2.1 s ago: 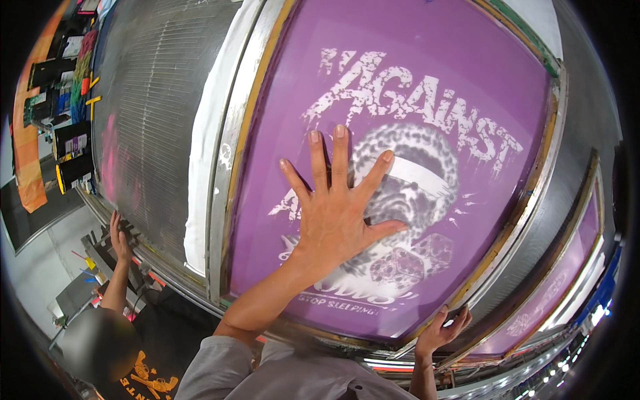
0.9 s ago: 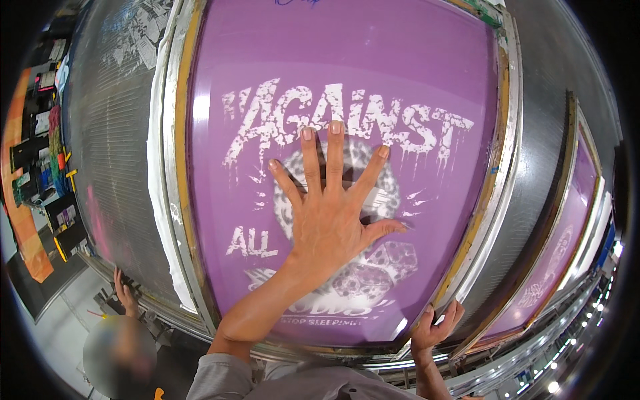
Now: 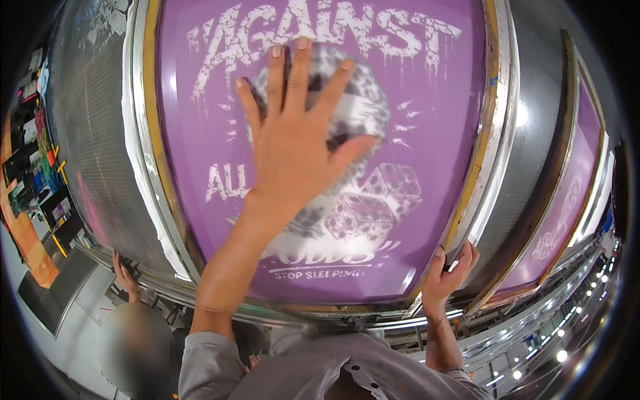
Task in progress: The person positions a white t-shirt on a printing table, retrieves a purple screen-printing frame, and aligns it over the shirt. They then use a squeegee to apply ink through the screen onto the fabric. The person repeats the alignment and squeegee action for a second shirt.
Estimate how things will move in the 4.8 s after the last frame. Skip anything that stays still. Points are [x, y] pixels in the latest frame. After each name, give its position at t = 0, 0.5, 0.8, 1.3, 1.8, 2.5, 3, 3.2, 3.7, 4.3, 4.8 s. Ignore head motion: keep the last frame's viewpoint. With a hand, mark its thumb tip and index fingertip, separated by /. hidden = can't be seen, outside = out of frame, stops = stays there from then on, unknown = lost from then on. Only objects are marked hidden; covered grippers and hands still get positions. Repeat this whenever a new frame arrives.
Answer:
yellow T-handle socket wrench: [64, 176] [64, 176] [64, 176] [64, 176] [64, 176] [64, 176] [64, 176] [64, 176] [75, 158] [28, 165] outside
left hand: [368, 139]/[340, 69] [311, 188]/[252, 123] [300, 180]/[260, 125] [294, 271]/[280, 249] [308, 289]/[291, 268] [325, 291]/[295, 264] [250, 278]/[244, 259] [132, 224]/[133, 216] [98, 195]/[98, 199] [73, 213]/[77, 209] [357, 361]/[363, 352]
right hand: [440, 253]/[464, 239] [424, 250]/[451, 232] [408, 243]/[426, 221] [407, 232]/[428, 208] [383, 285]/[406, 265] [385, 284]/[413, 258] [398, 284]/[425, 255] [402, 284]/[429, 258] [405, 293]/[433, 270] [409, 290]/[434, 268] [440, 397]/[444, 380]

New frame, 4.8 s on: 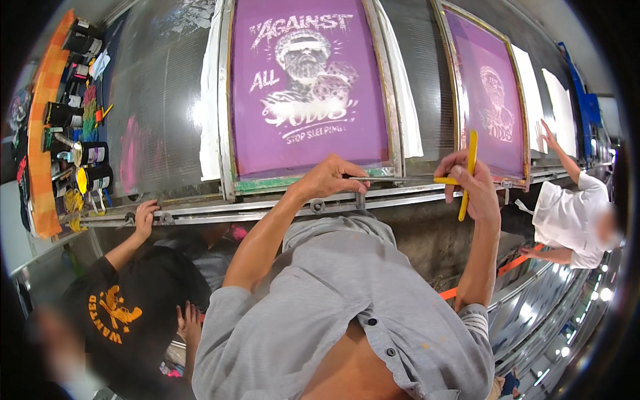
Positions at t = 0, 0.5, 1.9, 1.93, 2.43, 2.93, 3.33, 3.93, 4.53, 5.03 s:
yellow T-handle socket wrench: [448, 181] [444, 193] [346, 193] [345, 194] [351, 195] [367, 220] [356, 222] [332, 140] [338, 148] [435, 169]
left hand: [365, 188]/[367, 182] [326, 178]/[326, 163] [293, 158]/[307, 137] [299, 160]/[313, 135] [341, 161]/[346, 150] [332, 216]/[332, 196] [412, 225]/[391, 187] [326, 88]/[322, 81] [333, 162]/[333, 154] [332, 166]/[330, 159]
right hand: [453, 169]/[444, 159] [437, 188]/[432, 181] [354, 198]/[355, 186] [353, 201]/[353, 186] [352, 215]/[354, 205] [358, 225]/[360, 219] [326, 236]/[314, 225] [338, 166]/[329, 154] [364, 178]/[366, 171] [444, 198]/[443, 191]

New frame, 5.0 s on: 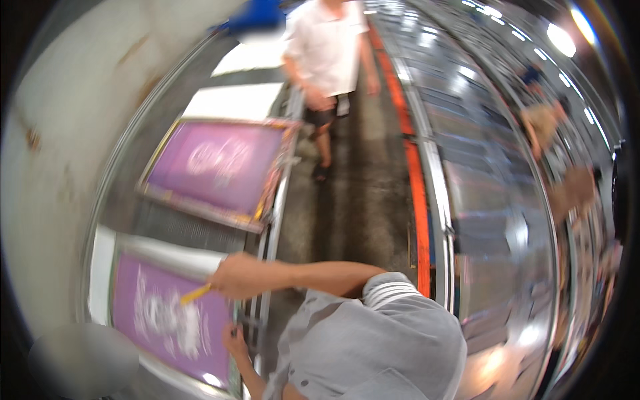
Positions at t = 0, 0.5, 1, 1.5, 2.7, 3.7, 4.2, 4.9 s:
yellow T-handle socket wrench: [205, 290] [232, 283] [224, 329] [250, 338] [201, 322] [218, 308] [220, 285] [261, 216]
left hand: [240, 328]/[235, 327] [247, 322]/[241, 324] [236, 323]/[234, 324] outside [244, 330]/[233, 327] [253, 331]/[241, 325] [251, 328]/[242, 326] [231, 393]/[243, 398]
right hand: [224, 289]/[222, 285] [234, 280]/[234, 276] [232, 318]/[226, 319] [253, 332]/[246, 330] [208, 329]/[204, 323] [199, 302]/[195, 306] [200, 275]/[194, 281] [254, 200]/[248, 217]

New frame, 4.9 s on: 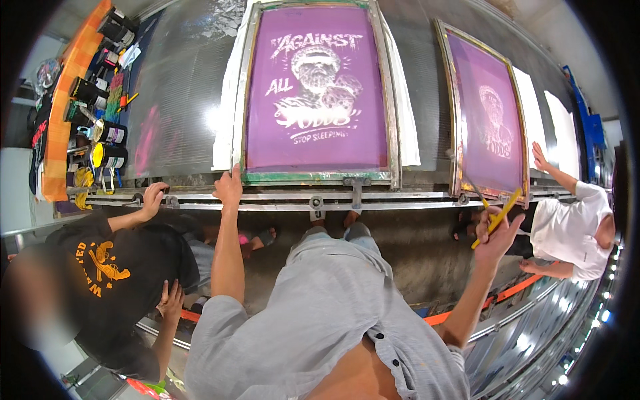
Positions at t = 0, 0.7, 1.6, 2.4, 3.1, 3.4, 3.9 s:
purple screen-printing frame with bold 'Against All Odds' design: [316, 76] [321, 63] [318, 76] [319, 79] [320, 85] [318, 84] [319, 79]
yellow T-handle socket wrench: [494, 216] [363, 233] [391, 192] [407, 143] stops
left hand: [239, 166]/[232, 177] [213, 142]/[220, 159] [238, 161]/[236, 173] [250, 155]/[235, 151] [298, 191]/[303, 173] [314, 197]/[320, 184] [262, 141]/[238, 124]
right hand: [508, 210]/[491, 201] [367, 202]/[369, 206] [386, 160]/[395, 170] [396, 130]/[404, 133] stops

